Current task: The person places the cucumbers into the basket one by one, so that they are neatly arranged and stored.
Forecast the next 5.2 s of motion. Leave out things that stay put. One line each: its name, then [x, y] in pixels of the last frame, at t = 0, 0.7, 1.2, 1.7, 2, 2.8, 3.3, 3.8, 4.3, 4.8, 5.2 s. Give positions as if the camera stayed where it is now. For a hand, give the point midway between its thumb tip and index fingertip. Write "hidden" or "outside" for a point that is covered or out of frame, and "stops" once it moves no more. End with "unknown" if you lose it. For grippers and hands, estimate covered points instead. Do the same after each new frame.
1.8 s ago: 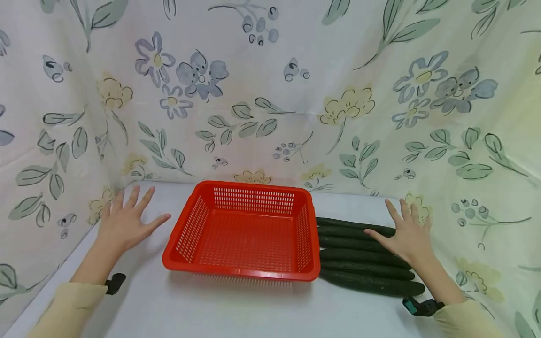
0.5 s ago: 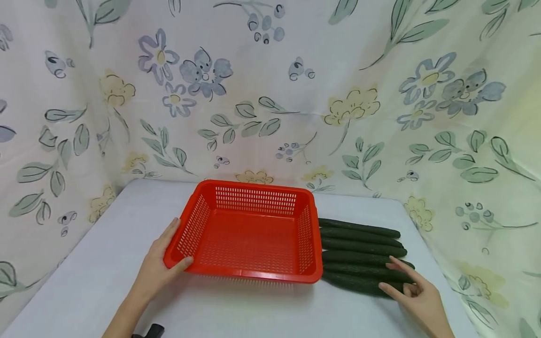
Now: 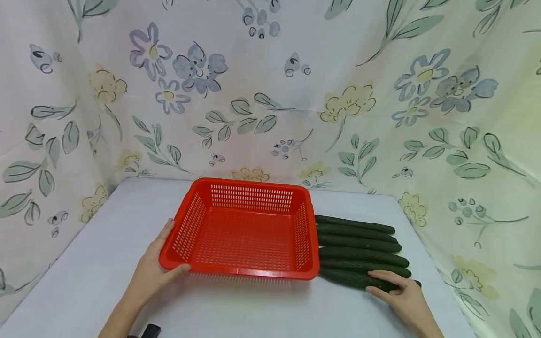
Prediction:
dark green cucumber: [369, 282] [370, 283] [370, 283] [374, 277] [386, 267] [371, 231] [334, 207] [296, 184] [264, 182] [250, 193] [249, 205]
right hand: [368, 281] [366, 285] [364, 285] [373, 279] [383, 268] [368, 233] [332, 208] [293, 186] [260, 183] [247, 194] [244, 207]

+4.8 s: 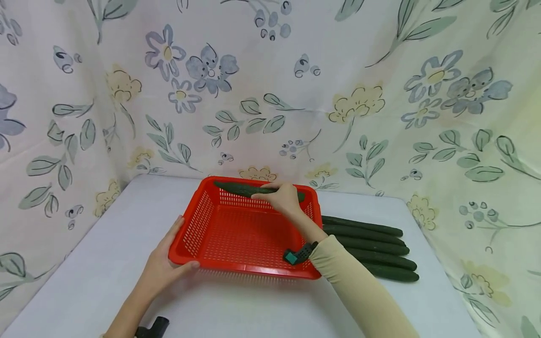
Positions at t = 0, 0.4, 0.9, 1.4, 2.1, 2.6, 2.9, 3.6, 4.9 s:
dark green cucumber: [258, 192] [257, 204] [254, 214] stops
right hand: [254, 193] [252, 206] [250, 212] [251, 204] [259, 193] [298, 205] [325, 216] [369, 244] [363, 271]

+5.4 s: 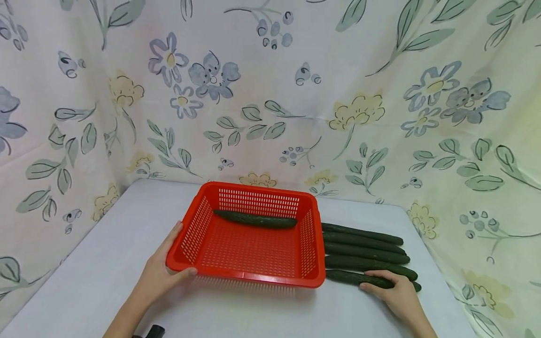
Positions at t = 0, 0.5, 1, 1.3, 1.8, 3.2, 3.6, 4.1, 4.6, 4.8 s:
dark green cucumber: [370, 280] [371, 280] [371, 278] [370, 277] [384, 266] [326, 215] [306, 197] [280, 186] [260, 191] [258, 192]
right hand: [363, 282] [362, 281] [363, 279] [364, 278] [380, 266] [324, 213] [303, 196] [277, 187] [254, 190] [252, 192]

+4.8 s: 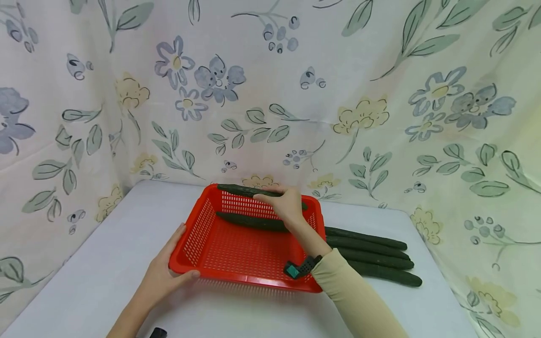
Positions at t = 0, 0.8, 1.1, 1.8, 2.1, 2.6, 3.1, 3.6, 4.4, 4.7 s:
dark green cucumber: [262, 194] [257, 218] [257, 221] [258, 228] [257, 239] [257, 250] stops
right hand: [255, 194] [251, 215] [252, 219] [252, 225] [253, 226] [252, 219] [252, 210] [269, 204] [324, 216] [343, 227]

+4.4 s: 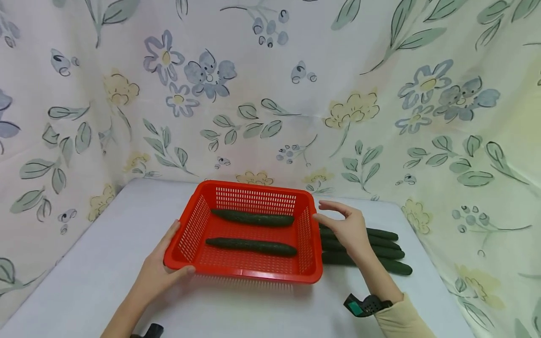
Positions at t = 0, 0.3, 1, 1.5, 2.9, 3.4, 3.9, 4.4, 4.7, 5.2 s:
dark green cucumber: [363, 260] [363, 260] [363, 260] [363, 260] [367, 265] [366, 265] [368, 264] [372, 256] [374, 249] [370, 221]
right hand: [317, 210] [335, 220] [367, 247] [367, 258] [361, 266] [360, 265] [362, 265] [369, 258] [373, 249] [371, 223]

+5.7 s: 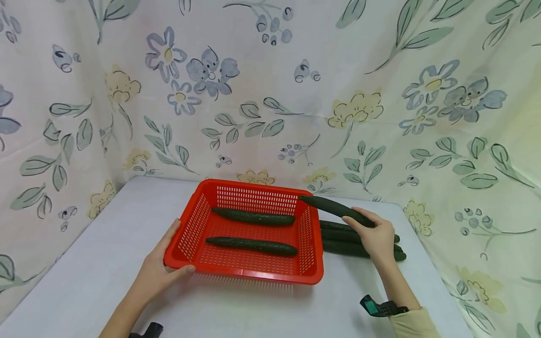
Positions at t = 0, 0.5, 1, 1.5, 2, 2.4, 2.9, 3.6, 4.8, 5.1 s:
dark green cucumber: [348, 213] [323, 197] [303, 181] [276, 176] [265, 184] [255, 196] [255, 213] [253, 229] [252, 235] [252, 235]
right hand: [349, 213] [323, 198] [303, 181] [276, 176] [263, 183] [254, 196] [253, 212] [255, 216] [252, 203] [263, 202]

